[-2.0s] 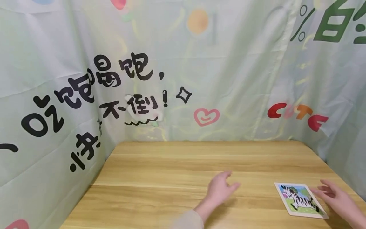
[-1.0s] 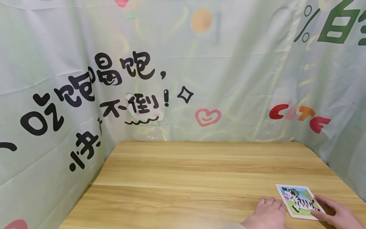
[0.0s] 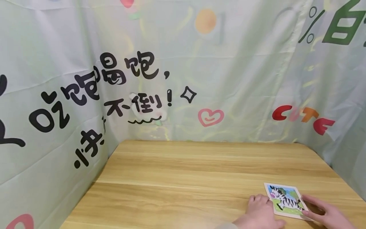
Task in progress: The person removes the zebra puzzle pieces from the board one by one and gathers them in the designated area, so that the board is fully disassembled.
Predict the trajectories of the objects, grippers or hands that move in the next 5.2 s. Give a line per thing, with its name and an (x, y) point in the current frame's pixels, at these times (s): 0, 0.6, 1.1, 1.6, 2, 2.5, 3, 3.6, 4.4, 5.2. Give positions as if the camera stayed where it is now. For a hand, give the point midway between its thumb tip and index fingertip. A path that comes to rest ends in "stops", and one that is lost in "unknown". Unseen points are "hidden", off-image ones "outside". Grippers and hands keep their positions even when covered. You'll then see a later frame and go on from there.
wooden zebra puzzle board: (287, 200) (268, 195) (252, 191) (236, 189) (225, 188) (214, 190) (211, 191) stops
left hand: (283, 214) (264, 206) (249, 200) (232, 196) (221, 196) (209, 197) (204, 200) (207, 198) (215, 205) (214, 208)
right hand: (306, 204) (287, 200) (269, 198) (253, 196) (240, 196) (229, 195) (226, 197) (226, 186) (208, 179) (206, 181)

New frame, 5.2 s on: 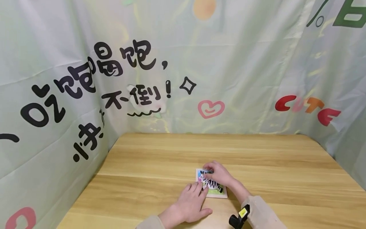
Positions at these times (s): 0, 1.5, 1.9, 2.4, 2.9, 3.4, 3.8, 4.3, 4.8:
blue zebra face puzzle piece: (202, 174) (202, 174) (202, 173) (202, 174) (202, 173) (203, 172) (205, 167) (228, 168) (235, 174)
right hand: (206, 173) (204, 175) (204, 175) (204, 175) (204, 174) (206, 170) (209, 166) (229, 166) (238, 173)

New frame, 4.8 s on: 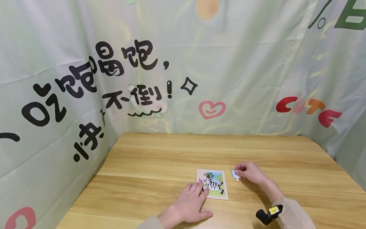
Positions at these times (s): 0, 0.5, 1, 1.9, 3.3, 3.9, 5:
right hand: (239, 174) (237, 176) (237, 176) (213, 176) stops

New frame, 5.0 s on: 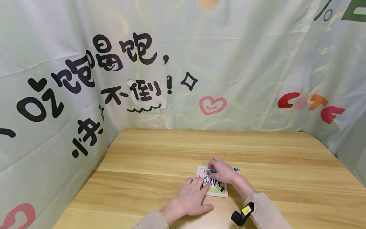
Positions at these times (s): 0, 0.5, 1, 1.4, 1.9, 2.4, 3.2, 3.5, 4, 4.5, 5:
dark green and striped puzzle piece: (210, 171) (210, 170) (210, 171) (210, 171) (210, 171) (220, 167) (251, 171) stops
right hand: (212, 173) (211, 173) (212, 172) (213, 171) (212, 171) (223, 167) (255, 170) (255, 171) (252, 171) (251, 173) (239, 164)

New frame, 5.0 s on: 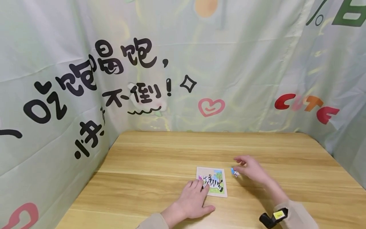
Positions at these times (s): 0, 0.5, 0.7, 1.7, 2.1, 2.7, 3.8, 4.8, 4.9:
left hand: (216, 197) (216, 197) (216, 197) (221, 195) stops
right hand: (237, 164) (221, 173) (220, 175) (221, 175) (223, 176) (223, 176) (222, 177) (223, 171) (227, 169)

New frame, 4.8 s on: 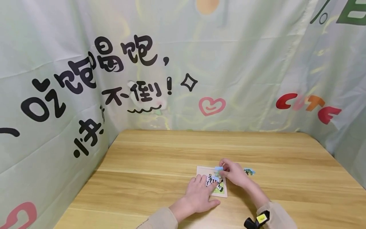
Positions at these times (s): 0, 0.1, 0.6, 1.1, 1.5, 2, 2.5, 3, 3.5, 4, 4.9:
light blue and green puzzle piece: (219, 170) (223, 168) (259, 169) (265, 173) stops
left hand: (223, 194) (223, 194) (223, 194) (222, 194) (221, 196) (219, 197) (218, 198) (218, 198) (219, 197) (216, 198) (214, 204)
right hand: (223, 171) (227, 169) (263, 169) (270, 173) (271, 174) (269, 173) (267, 172) (267, 171) (232, 167) (210, 176) (208, 181)

